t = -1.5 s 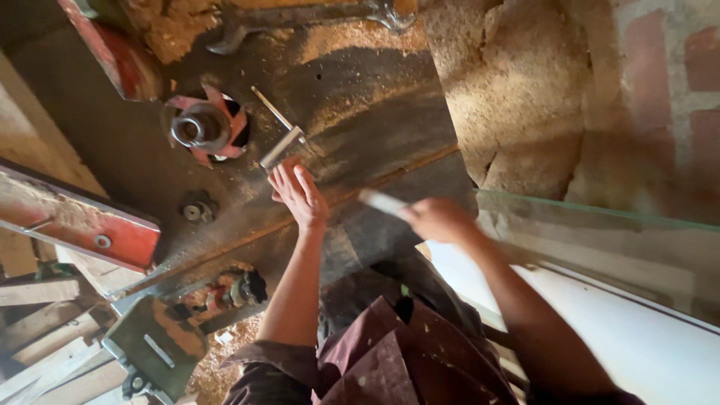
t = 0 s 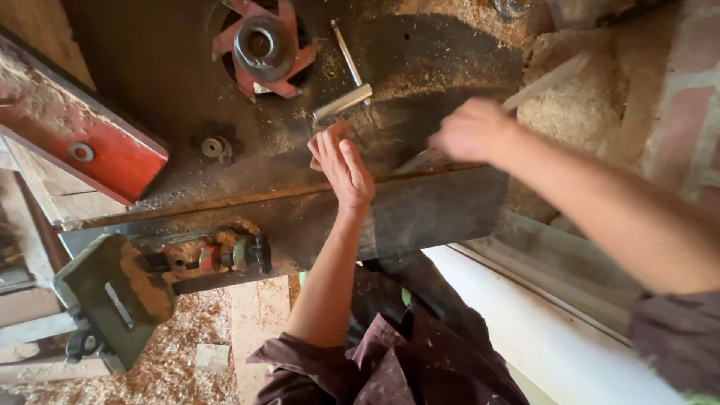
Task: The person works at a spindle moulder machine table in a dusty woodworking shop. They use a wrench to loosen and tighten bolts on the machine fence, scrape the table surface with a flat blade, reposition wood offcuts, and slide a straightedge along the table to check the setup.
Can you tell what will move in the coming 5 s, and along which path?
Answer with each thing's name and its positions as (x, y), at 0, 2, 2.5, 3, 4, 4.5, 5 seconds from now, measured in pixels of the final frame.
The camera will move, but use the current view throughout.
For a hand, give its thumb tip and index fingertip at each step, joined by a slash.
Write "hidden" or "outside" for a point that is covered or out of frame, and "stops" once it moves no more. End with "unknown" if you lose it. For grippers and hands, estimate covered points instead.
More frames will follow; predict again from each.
flat metal scraper blade: (495, 115) (463, 153) (287, 245) (288, 242) (269, 247) (253, 283) (228, 299)
left hand: (344, 139)/(348, 121) (380, 172)/(374, 151) (285, 241)/(315, 246) (282, 236)/(314, 242) (260, 242)/(289, 242) (231, 268)/(264, 263) (207, 287)/(240, 284)
right hand: (450, 147)/(453, 149) (468, 180)/(461, 178) (387, 194)/(361, 166) (542, 180)/(543, 181) (520, 173)/(524, 161) (343, 226)/(346, 208) (295, 234)/(294, 211)

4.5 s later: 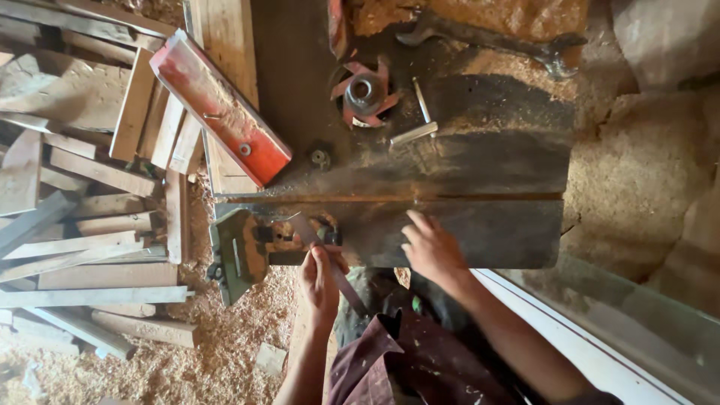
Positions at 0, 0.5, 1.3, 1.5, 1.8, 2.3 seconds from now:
flat metal scraper blade: (328, 264) (308, 274) (285, 270) (288, 269) (293, 262) (376, 233)
left hand: (316, 248)/(339, 253) (296, 261)/(318, 266) (273, 257)/(297, 261) (276, 257)/(299, 261) (281, 249)/(305, 255) (373, 231)/(393, 236)
right hand: (406, 240)/(411, 226) (366, 242)/(368, 223) (383, 209)/(397, 204) (391, 212)/(405, 204) (391, 220)/(395, 199) (387, 261)/(384, 251)

